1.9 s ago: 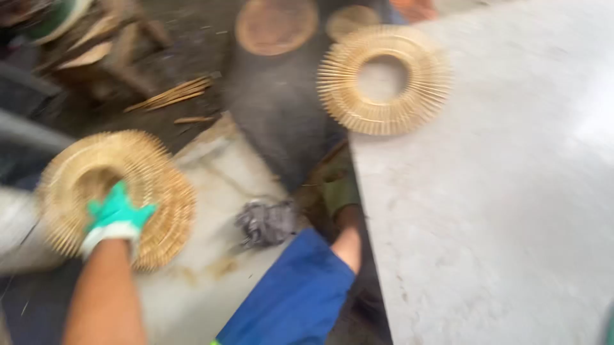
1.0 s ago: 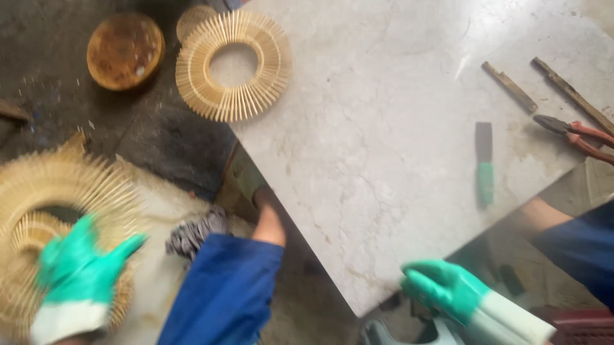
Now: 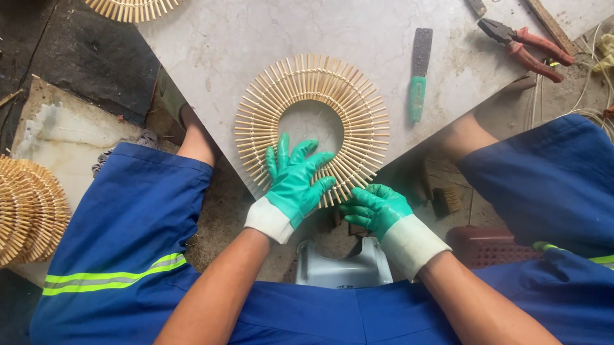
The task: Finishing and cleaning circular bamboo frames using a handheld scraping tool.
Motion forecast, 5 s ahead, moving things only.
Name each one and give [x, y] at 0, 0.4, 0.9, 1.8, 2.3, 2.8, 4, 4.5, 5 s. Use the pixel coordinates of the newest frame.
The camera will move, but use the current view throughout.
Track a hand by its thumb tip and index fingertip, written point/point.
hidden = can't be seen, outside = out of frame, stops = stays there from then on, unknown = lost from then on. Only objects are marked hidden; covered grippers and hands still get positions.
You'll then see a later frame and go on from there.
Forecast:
left hand: [331, 184]/[330, 158] [330, 183]/[330, 158] [315, 189]/[325, 163] [334, 189]/[332, 164] [332, 188]/[332, 165] [330, 187]/[331, 166] [330, 190]/[332, 161] [328, 189]/[332, 160] [315, 190]/[324, 170]

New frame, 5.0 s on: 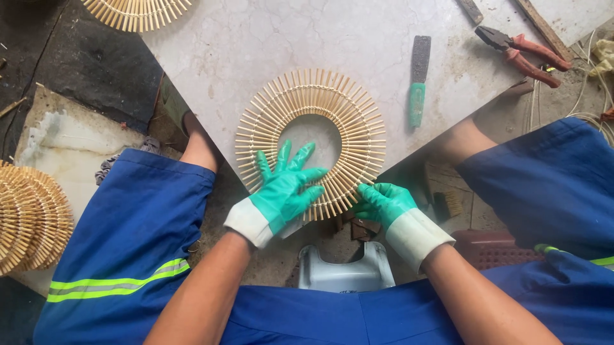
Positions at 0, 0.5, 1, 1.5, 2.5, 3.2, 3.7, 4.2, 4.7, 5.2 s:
circular bamboo frame: [311, 145] [311, 143] [310, 145] [311, 150] [302, 159] [316, 144] [316, 142] [314, 144] stops
left hand: [316, 193]/[325, 173] [320, 193]/[328, 167] [332, 193]/[335, 164] [336, 179]/[328, 157] [278, 185]/[290, 161] [321, 197]/[321, 173] [324, 193]/[333, 171] [326, 191]/[330, 170] [331, 192]/[332, 173] [330, 193]/[336, 167]
right hand: [364, 187]/[360, 189] [365, 187]/[360, 189] [367, 186]/[365, 187] [354, 205]/[349, 206] [331, 252]/[326, 225] [355, 198]/[353, 201] [352, 199]/[351, 201] [357, 195]/[353, 201] [355, 198]/[353, 203] [360, 196]/[358, 199]

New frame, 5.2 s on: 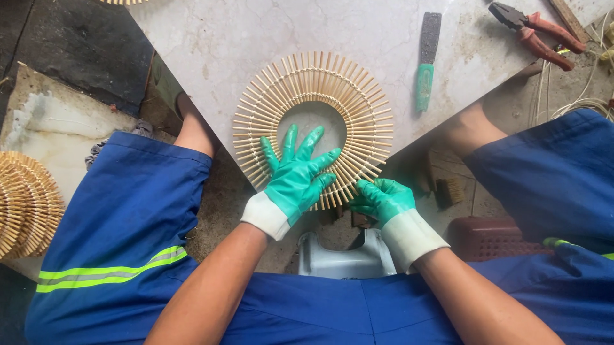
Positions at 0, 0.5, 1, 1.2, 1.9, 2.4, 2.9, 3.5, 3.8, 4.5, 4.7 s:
left hand: [332, 180]/[337, 153] [331, 179]/[335, 155] [324, 182]/[331, 158] [330, 184]/[333, 152] [321, 180]/[330, 155] [327, 181]/[331, 157] [325, 180]/[331, 156] [329, 185]/[335, 154] [329, 183]/[333, 157] [332, 181]/[334, 158] [328, 182]/[329, 167]
right hand: [361, 183]/[360, 186] [365, 182]/[364, 181] [362, 186]/[361, 187] [355, 186]/[353, 192] [366, 184]/[364, 186] [363, 185]/[360, 186] [355, 193]/[356, 195] [360, 185]/[356, 185] stops

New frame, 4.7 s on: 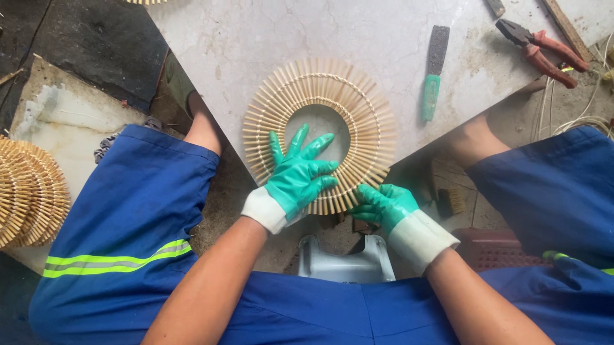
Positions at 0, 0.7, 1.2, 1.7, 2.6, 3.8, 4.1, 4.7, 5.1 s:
left hand: [334, 185]/[335, 170] [334, 184]/[336, 157] [335, 185]/[335, 156] [327, 183]/[336, 159] [332, 182]/[335, 165] [337, 186]/[340, 157] [335, 186]/[342, 157] [326, 183]/[331, 167] [340, 188]/[340, 157]
right hand: [366, 186]/[362, 189] [367, 187]/[363, 190] [366, 189]/[366, 187] [362, 189]/[359, 189] [357, 197]/[356, 199] [365, 188]/[363, 189] [371, 187]/[371, 186] [361, 196]/[359, 198] [361, 192]/[361, 195]

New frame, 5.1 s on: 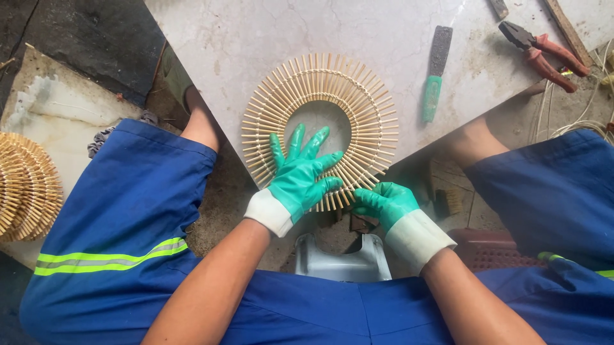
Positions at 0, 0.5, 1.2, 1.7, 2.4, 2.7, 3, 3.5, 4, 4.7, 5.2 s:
left hand: [340, 186]/[340, 155] [331, 186]/[342, 154] [340, 185]/[341, 156] [340, 184]/[343, 155] [339, 180]/[342, 156] [336, 180]/[342, 152] [328, 181]/[338, 159] [324, 186]/[343, 161] [341, 191]/[344, 156] [339, 188]/[342, 154] [343, 178]/[338, 139]
right hand: [361, 191]/[361, 193] [367, 184]/[362, 187] [365, 190]/[362, 190] [368, 187]/[363, 188] [366, 189]/[363, 189] [366, 189]/[362, 188] [368, 188]/[368, 187] [366, 190]/[362, 186] [367, 189]/[364, 189] [373, 182]/[370, 182] [374, 207]/[381, 201]

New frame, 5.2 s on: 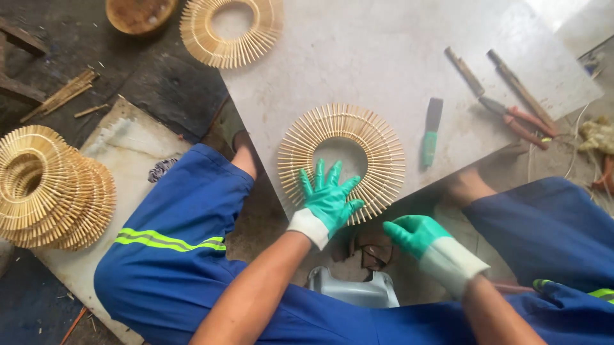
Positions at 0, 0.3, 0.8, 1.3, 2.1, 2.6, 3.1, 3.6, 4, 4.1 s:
circular bamboo frame: [341, 164] [337, 167] [337, 167] [333, 159] [336, 152] stops
green-handled scraper: [432, 132] [432, 132] [432, 132] [414, 121] [349, 152] stops
left hand: [361, 205]/[358, 177] [315, 156]/[303, 125] [303, 165]/[298, 117] [326, 166]/[317, 120] [326, 165]/[317, 123] [326, 165]/[318, 126] [326, 162]/[314, 122] [327, 164]/[322, 124] stops
right hand: [386, 228]/[392, 229] [553, 186]/[537, 179] [454, 162]/[426, 136] [420, 137]/[424, 131] [351, 164]/[349, 173] stops

